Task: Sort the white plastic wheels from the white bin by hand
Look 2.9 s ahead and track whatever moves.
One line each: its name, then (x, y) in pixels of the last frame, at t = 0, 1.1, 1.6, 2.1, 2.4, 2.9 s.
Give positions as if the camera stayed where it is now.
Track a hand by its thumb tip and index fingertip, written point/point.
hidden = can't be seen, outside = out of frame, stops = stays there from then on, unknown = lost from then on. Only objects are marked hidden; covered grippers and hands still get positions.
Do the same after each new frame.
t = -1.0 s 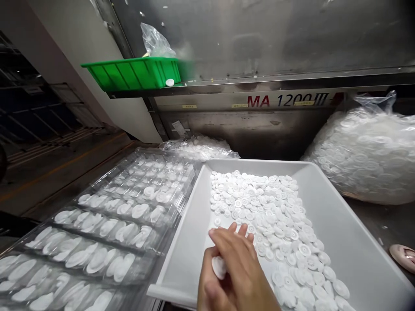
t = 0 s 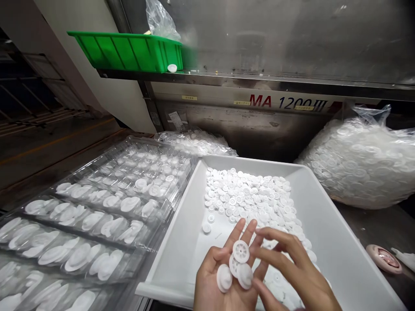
handful of white plastic wheels: (236, 267) (231, 273) (227, 271) (234, 261) stops
left hand: (230, 247)/(243, 221) (231, 241)/(242, 226) (232, 241)/(242, 226) (220, 238)/(240, 226) (224, 240)/(241, 227) (227, 239)/(242, 225)
right hand: (261, 274)/(251, 259) (245, 268)/(232, 271) (240, 271)/(229, 272) (265, 266)/(252, 260) (263, 262)/(252, 258) (260, 269)/(262, 247)

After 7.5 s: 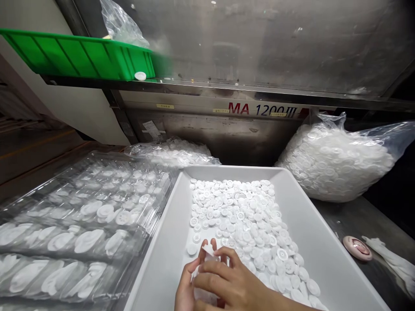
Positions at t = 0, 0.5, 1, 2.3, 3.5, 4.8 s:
handful of white plastic wheels: (206, 272) (212, 283) (218, 280) (216, 279) (219, 285) (221, 283)
left hand: (210, 259)/(217, 243) (214, 254)/(212, 239) (217, 252)/(218, 242) (213, 255)/(216, 239) (207, 256)/(218, 237) (213, 259)/(222, 242)
right hand: (201, 296)/(200, 310) (220, 266)/(211, 260) (220, 253)/(217, 254) (232, 272)/(227, 241) (243, 226)/(243, 226) (234, 258)/(226, 246)

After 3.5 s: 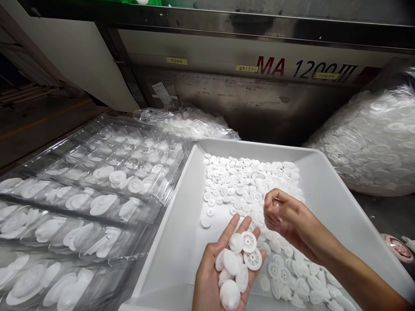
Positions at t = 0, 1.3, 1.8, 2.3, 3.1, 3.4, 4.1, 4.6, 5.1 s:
handful of white plastic wheels: (237, 266) (238, 264) (237, 262) (235, 262) (231, 258) (229, 258) (236, 265) (228, 255) (227, 256)
left hand: (224, 235)/(235, 216) (230, 238)/(239, 221) (226, 239)/(241, 221) (224, 236)/(239, 218) (224, 237)/(235, 219) (222, 237)/(228, 222) (234, 236)/(241, 218) (218, 237)/(222, 217) (219, 239)/(222, 220)
right hand: (269, 210)/(269, 211) (256, 242)/(247, 229) (271, 265)/(264, 259) (269, 259)/(260, 260) (274, 251)/(271, 253) (275, 260)/(278, 268) (255, 250)/(241, 245) (250, 244)/(256, 256) (250, 245)/(265, 259)

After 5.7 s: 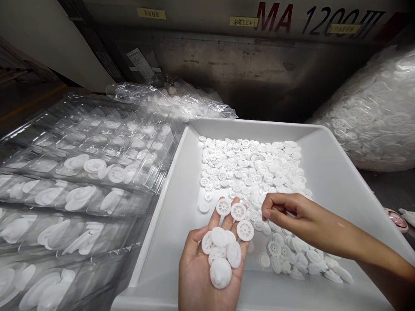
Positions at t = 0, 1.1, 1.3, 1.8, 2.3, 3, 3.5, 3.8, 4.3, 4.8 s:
left hand: (217, 225)/(218, 205) (211, 228)/(220, 200) (209, 228)/(220, 200) (210, 228)/(222, 197) (208, 220)/(222, 198) (207, 227)/(218, 199) (207, 227)/(213, 203) (207, 227)/(214, 204) (215, 222)/(225, 201) (211, 225)/(220, 200)
right hand: (265, 215)/(272, 229) (269, 219)/(266, 222) (267, 219)/(264, 228) (242, 283)/(232, 260) (246, 250)/(252, 252) (263, 201)/(257, 220) (270, 197)/(268, 218) (268, 206)/(273, 225) (238, 254)/(231, 241) (248, 275)/(244, 279)

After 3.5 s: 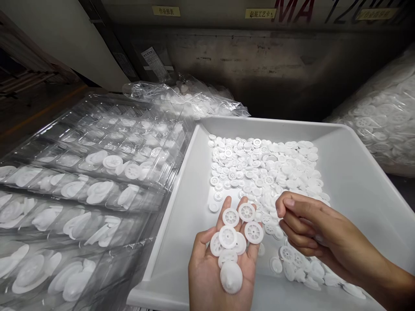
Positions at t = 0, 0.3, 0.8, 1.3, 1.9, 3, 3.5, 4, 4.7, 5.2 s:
handful of white plastic wheels: (233, 244) (233, 242) (237, 248) (239, 246) (234, 247) (239, 245) (246, 250) (259, 255) (263, 256) (254, 249)
left hand: (220, 227)/(225, 203) (220, 227)/(225, 204) (228, 222)/(236, 200) (224, 225)/(232, 199) (218, 228)/(223, 199) (223, 227)/(231, 200) (230, 226)/(240, 202) (244, 224)/(259, 201) (245, 227)/(262, 205) (244, 226)/(259, 206)
right hand: (288, 200)/(286, 222) (285, 209)/(291, 230) (252, 258)/(245, 243) (265, 282)/(259, 284) (276, 278)/(257, 273) unknown

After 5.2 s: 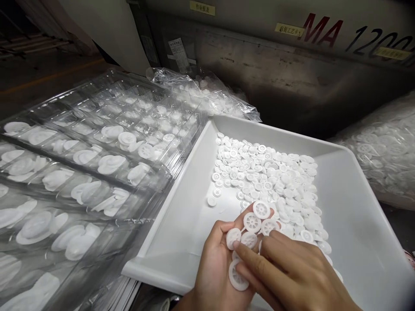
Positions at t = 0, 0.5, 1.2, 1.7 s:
right hand: (250, 272)/(238, 249) (249, 270)/(239, 235) (249, 272)/(240, 247) (251, 270)/(242, 251)

